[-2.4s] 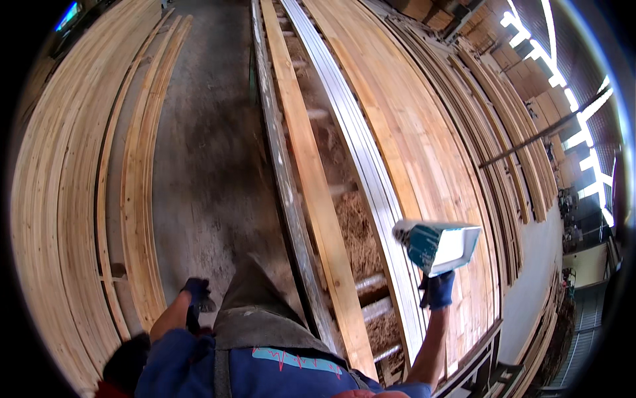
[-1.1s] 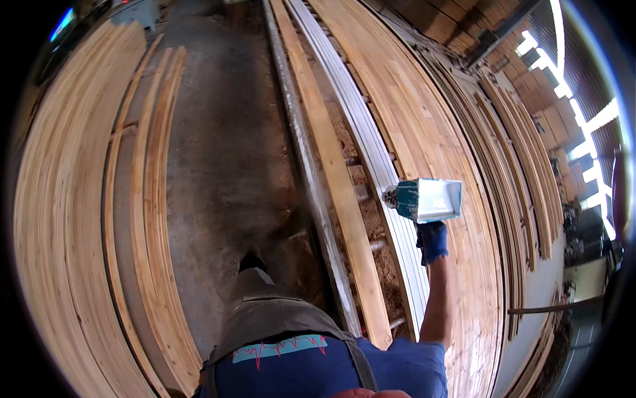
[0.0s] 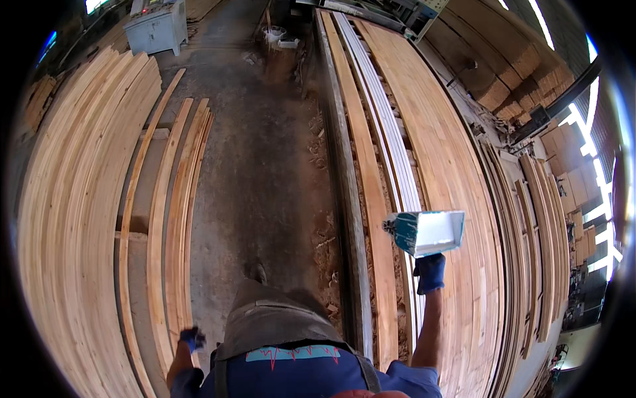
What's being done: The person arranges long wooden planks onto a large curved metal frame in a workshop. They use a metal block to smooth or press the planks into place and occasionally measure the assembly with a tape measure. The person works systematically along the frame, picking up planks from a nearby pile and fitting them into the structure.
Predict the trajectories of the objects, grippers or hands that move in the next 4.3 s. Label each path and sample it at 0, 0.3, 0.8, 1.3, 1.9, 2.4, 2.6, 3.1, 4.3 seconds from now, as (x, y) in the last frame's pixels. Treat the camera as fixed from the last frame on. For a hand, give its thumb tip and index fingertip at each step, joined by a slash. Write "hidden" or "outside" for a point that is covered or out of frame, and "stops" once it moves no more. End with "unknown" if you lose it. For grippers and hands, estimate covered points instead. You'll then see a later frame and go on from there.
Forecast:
teal metal glue applicator: (427, 232) (379, 129) (328, 48) (298, 33) (288, 41) (288, 31) stops
wide wooden plank: (370, 179) (370, 179) (370, 179) (370, 179) (370, 179) (370, 179) (370, 179) (321, 45) (311, 43)
left hand: (198, 326)/(201, 331) (191, 188)/(195, 189) (216, 194)/(219, 196) (216, 57)/(218, 61) (235, 83)/(238, 84) (222, 61)/(221, 68) (234, 49)/(233, 55) (312, 3)/(312, 6) (351, 22)/(355, 20)
right hand: (420, 249)/(418, 256) (377, 153)/(379, 157) (327, 61)/(329, 65) (296, 42)/(298, 44) (290, 48)/(290, 51) (292, 41)/(295, 43) (292, 36)/(293, 40) (326, 21)/(327, 23) (330, 24)/(333, 27)

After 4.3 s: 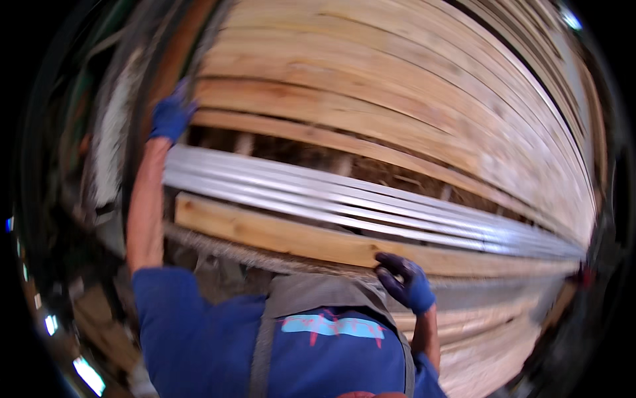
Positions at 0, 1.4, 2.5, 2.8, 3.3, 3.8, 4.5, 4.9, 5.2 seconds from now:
narrow glued wooden strip: (318, 216) (318, 216) (318, 216) (318, 216) (318, 216) (318, 216) (300, 229) (336, 221) (342, 212)
narrow glued wooden strip: (320, 206) (348, 206) (316, 204) (316, 204) (316, 204) (316, 204) (311, 210) (338, 206) (346, 198)
narrow glued wooden strip: (322, 196) (349, 194) (297, 189) (300, 197) (304, 196) (319, 200) (306, 196) (342, 196) (347, 189)
narrow glued wooden strip: (324, 187) (353, 178) (299, 170) (305, 171) (305, 171) (322, 183) (308, 181) (346, 182) (349, 178)
narrow glued wooden strip: (326, 179) (326, 179) (326, 179) (326, 179) (326, 179) (323, 170) (310, 163) (349, 167) (351, 165)
narrow glued wooden strip: (333, 140) (305, 131) (305, 131) (305, 131) (305, 131) (305, 131) (305, 131) (305, 131) (354, 151)
left hand: (196, 102)/(186, 82) (186, 154)/(187, 136) (192, 149)/(183, 132) (193, 181)/(181, 156) (196, 172)/(181, 152) (213, 148)/(191, 131) (207, 194)/(177, 174) (185, 169)/(179, 158) (202, 174)/(179, 157)
right hand: (381, 274)/(381, 258) (438, 230)/(435, 239) (414, 246)/(412, 249) (411, 255)/(409, 254) (409, 255)/(407, 253) (400, 261)/(400, 257) (399, 257)/(404, 259) (400, 239)/(406, 243) (401, 234)/(408, 239)

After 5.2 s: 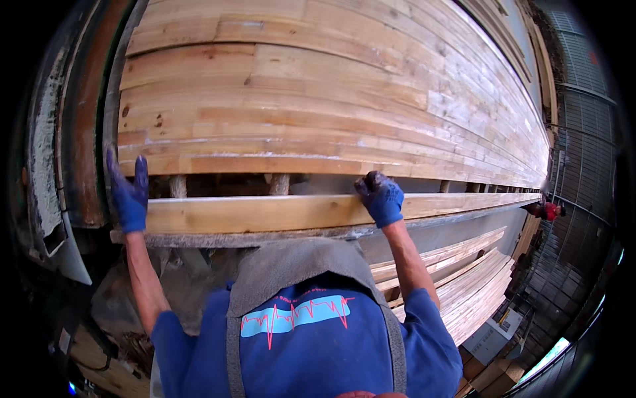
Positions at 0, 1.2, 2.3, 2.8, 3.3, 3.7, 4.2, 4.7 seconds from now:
wide wooden plank: (293, 212) (359, 204) (285, 209) (344, 165) (294, 149) (259, 136) (264, 151) (267, 180)
narrow glued wooden strip: (293, 166) (258, 144) stops
narrow glued wooden strip: (293, 153) (259, 130) stops
narrow glued wooden strip: (294, 140) (265, 116) stops
narrow glued wooden strip: (295, 127) (267, 103) stops
narrow glued wooden strip: (296, 113) (288, 94) stops
narrow glued wooden strip: (297, 99) (280, 79) stops
left hand: (138, 160)/(112, 148) (245, 235)/(234, 235) (152, 209)/(135, 206) (142, 146)/(147, 138) (108, 177)/(109, 170) (79, 187)/(70, 188) (29, 177)/(27, 185) (38, 174)/(36, 179)
right hand: (359, 181)/(367, 185) (383, 230)/(388, 228) (402, 213)/(411, 214) (404, 198)/(399, 199) (368, 164)/(366, 171) (389, 181)/(394, 170) (410, 175)/(408, 181) (406, 190)/(401, 196)

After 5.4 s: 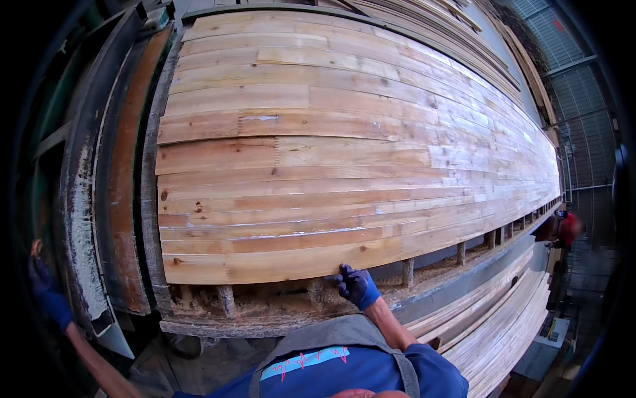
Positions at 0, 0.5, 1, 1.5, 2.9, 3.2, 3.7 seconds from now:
orange tape measure: (37, 249) (344, 257) (398, 281) (389, 312) (396, 146) (406, 188) (388, 270)
left hand: (45, 262)/(44, 254) (326, 264)/(337, 245) (366, 280)/(371, 279) (387, 308)/(380, 316) (355, 257)/(359, 258) (349, 258)/(354, 256) (353, 255)/(357, 253)
right hand: (344, 267)/(341, 265) (391, 272)/(386, 251) (400, 295)/(401, 273) (388, 321)/(387, 304) (390, 151)/(385, 143) (402, 186)/(397, 185) (387, 270)/(387, 260)

